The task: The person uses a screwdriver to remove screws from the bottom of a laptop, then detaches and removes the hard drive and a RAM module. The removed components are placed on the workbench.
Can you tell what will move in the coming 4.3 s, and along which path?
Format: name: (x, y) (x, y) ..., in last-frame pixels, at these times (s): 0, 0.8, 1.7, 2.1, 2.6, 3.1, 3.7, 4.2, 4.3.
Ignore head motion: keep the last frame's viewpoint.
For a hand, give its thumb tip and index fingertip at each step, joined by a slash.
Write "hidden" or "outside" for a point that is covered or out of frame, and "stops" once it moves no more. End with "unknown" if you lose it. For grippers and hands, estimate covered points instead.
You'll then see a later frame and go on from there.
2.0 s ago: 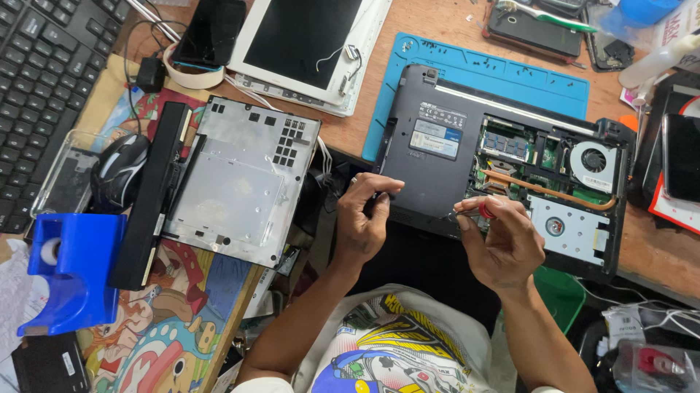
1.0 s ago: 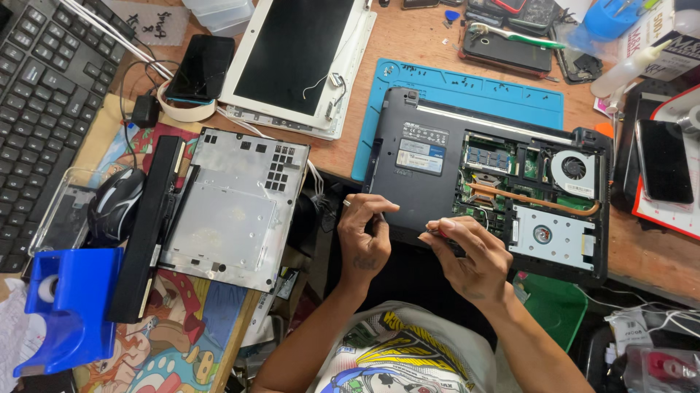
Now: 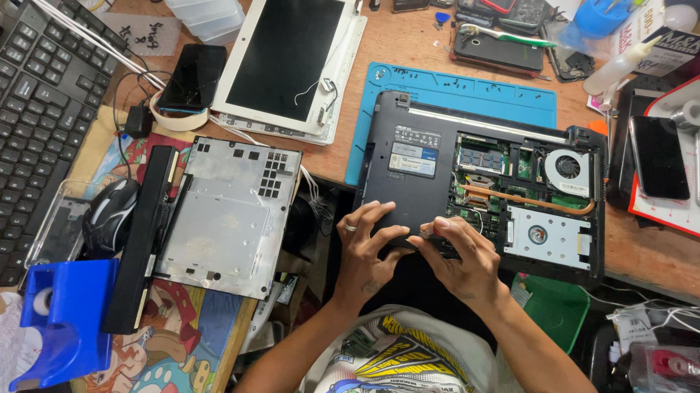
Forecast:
right hand: (413, 241)/(436, 216) (424, 243)/(439, 217) (421, 247)/(431, 222) (416, 249)/(431, 223) (416, 255)/(432, 229) (426, 247)/(435, 222) stops

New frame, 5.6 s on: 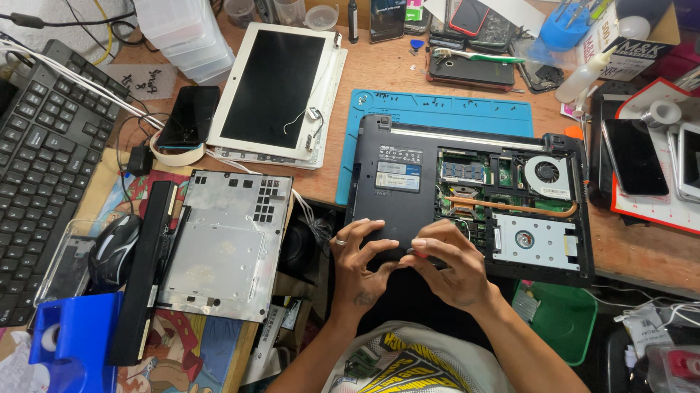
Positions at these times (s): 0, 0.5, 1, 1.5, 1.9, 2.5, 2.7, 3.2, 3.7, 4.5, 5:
silver precision screwdriver with red cap: (416, 250) (417, 249) (419, 246) (421, 234) (420, 238) (447, 219) (461, 210) (498, 210) (610, 206) stops
tiny black screw: hidden hidden hidden hidden hidden (417, 236) (416, 240) (448, 233) hidden hidden hidden
left hand: (401, 265)/(396, 246) (402, 266)/(395, 247) (405, 266)/(396, 246) (365, 240)/(384, 225) (367, 242)/(390, 226) (383, 242)/(390, 226) (413, 252)/(408, 227) (449, 236)/(441, 228) (507, 114)/(507, 113) (491, 99)/(499, 98) (489, 101)/(502, 96)
right hand: (407, 260)/(415, 239) (405, 259)/(414, 239) (414, 254)/(420, 236) (420, 246)/(424, 221) (415, 253)/(425, 224) (443, 227)/(464, 201) (473, 206)/(497, 178) (512, 209)/(542, 179) (621, 207)/(665, 194) (616, 205)/(659, 191) (619, 204)/(659, 195)

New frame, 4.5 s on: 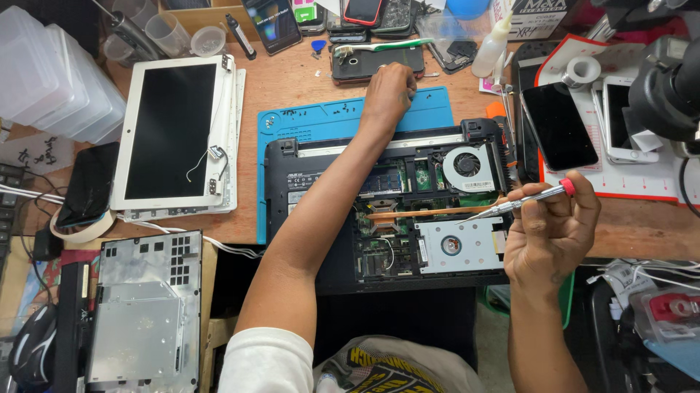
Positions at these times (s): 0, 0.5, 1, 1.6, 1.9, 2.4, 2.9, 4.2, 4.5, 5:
silver precision screwdriver with red cap: (518, 203) (521, 203) (512, 210) (513, 213) (483, 229) (401, 286) (387, 287) (360, 294) stops
left hand: (403, 91)/(410, 90) (401, 95)/(413, 87) (406, 92)/(406, 90) (400, 75)/(402, 72) (384, 103)/(390, 94) (312, 268)/(319, 256) (291, 281)/(298, 266) (343, 302)/(339, 274) stops
right hand: (529, 202)/(567, 180) (531, 201)/(567, 186) (524, 208)/(565, 184) (524, 213)/(565, 191) (491, 227)/(536, 207) (400, 290)/(416, 278) (387, 291)/(397, 279) (354, 296)/(359, 285) stops

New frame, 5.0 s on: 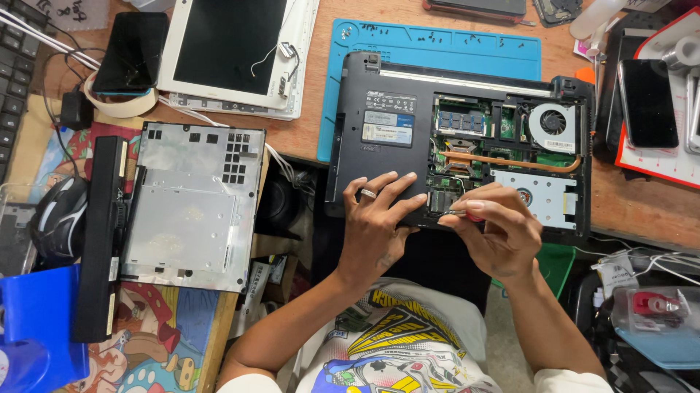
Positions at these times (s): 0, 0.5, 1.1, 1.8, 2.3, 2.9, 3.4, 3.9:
left hand: (415, 229)/(423, 198) (414, 231)/(423, 199) (413, 229)/(422, 198) (414, 231)/(422, 199) (427, 229)/(429, 209) (435, 230)/(435, 214) stops
right hand: (446, 218)/(472, 200) (434, 229)/(462, 193) (435, 228)/(456, 200) (452, 221)/(467, 201) (455, 224)/(477, 197) (472, 216)/(488, 194) (454, 229)/(472, 209) (478, 214)/(488, 197)

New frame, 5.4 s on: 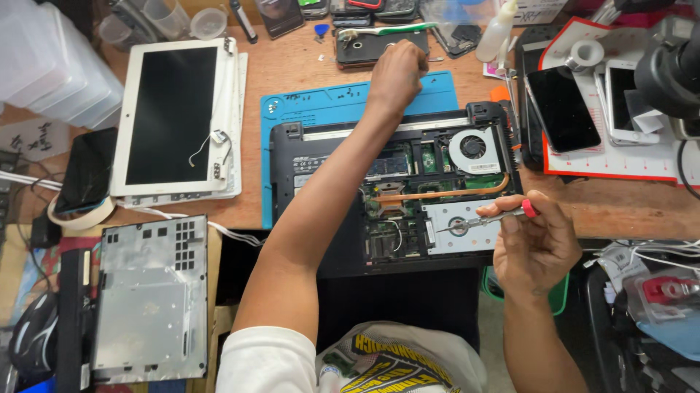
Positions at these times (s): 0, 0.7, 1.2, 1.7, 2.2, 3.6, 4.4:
silver precision screwdriver with red cap: (489, 219) (496, 203) (495, 205) (490, 212) (465, 232) (388, 264) (385, 267)
left hand: (417, 69)/(422, 69) (406, 84)/(419, 79) (404, 85)/(413, 83) (404, 84)/(412, 82) (407, 88)/(422, 67) (359, 269)/(359, 245) (368, 279)/(365, 247)
right hand: (509, 222)/(531, 198) (513, 205)/(535, 183) (514, 206)/(537, 185) (512, 213)/(534, 191) (484, 230)/(502, 213) (381, 272)/(394, 254) (384, 273)/(384, 261)

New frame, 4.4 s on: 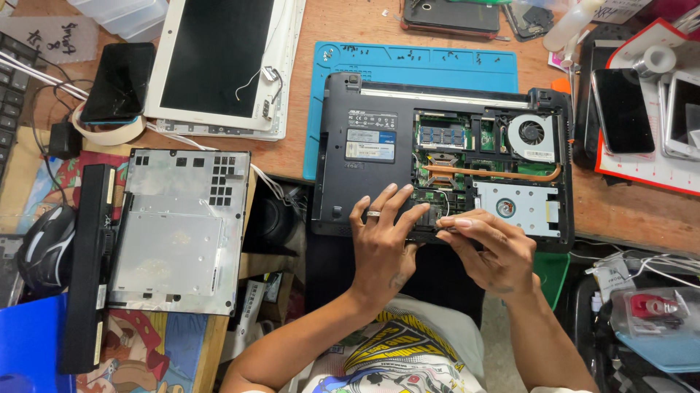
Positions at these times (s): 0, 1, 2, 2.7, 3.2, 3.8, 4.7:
left hand: (416, 241)/(425, 207) (424, 250)/(427, 209) (424, 250)/(426, 208) (424, 250)/(427, 207) (425, 250)/(424, 207) (425, 250)/(424, 206) (440, 251)/(440, 210)
right hand: (443, 234)/(457, 218) (450, 232)/(462, 218) (445, 239)/(458, 224) (450, 234)/(457, 214) (441, 233)/(462, 213) (451, 237)/(468, 217) (461, 230)/(479, 212)

